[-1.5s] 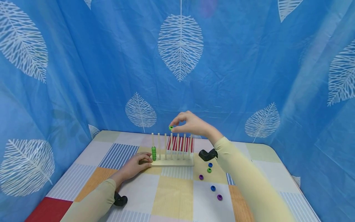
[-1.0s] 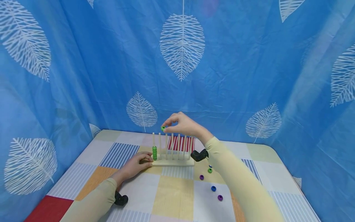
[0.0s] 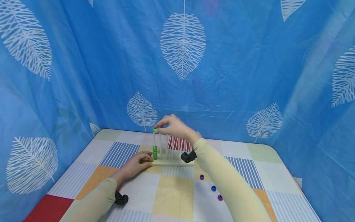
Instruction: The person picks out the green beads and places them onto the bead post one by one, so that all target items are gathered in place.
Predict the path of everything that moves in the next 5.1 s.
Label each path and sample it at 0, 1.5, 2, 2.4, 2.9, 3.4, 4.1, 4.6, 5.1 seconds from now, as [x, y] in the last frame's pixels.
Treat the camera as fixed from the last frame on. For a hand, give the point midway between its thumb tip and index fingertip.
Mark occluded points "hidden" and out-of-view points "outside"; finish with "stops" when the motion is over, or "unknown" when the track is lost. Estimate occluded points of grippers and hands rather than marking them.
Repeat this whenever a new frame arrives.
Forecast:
green bead: [155, 130] [155, 145] stops
right hand: [156, 130] [157, 130] [168, 127] [184, 129] [202, 133] [208, 150] [211, 167] stops

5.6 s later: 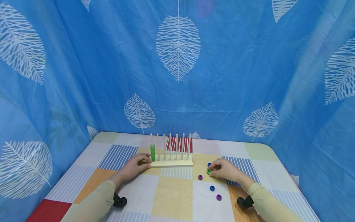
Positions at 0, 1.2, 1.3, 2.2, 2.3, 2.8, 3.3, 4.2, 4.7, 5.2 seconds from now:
green bead: [209, 172] [209, 173] [209, 173] [209, 165] [210, 162] [207, 145] [200, 135] [181, 130] [172, 130] [164, 130]
right hand: [210, 173] [210, 174] [210, 174] [212, 167] [211, 164] [209, 147] [201, 137] [182, 131] [173, 131] [165, 132]

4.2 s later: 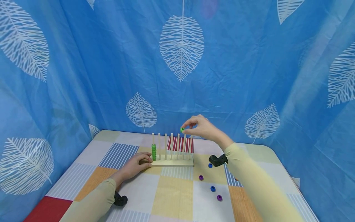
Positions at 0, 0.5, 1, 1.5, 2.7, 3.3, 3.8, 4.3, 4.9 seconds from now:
green bead: [183, 130] [173, 130] [166, 130] [160, 131] [155, 130] [153, 132] [153, 133] [153, 134] [154, 143]
right hand: [184, 131] [175, 131] [166, 132] [161, 132] [156, 130] [154, 132] [153, 133] stops

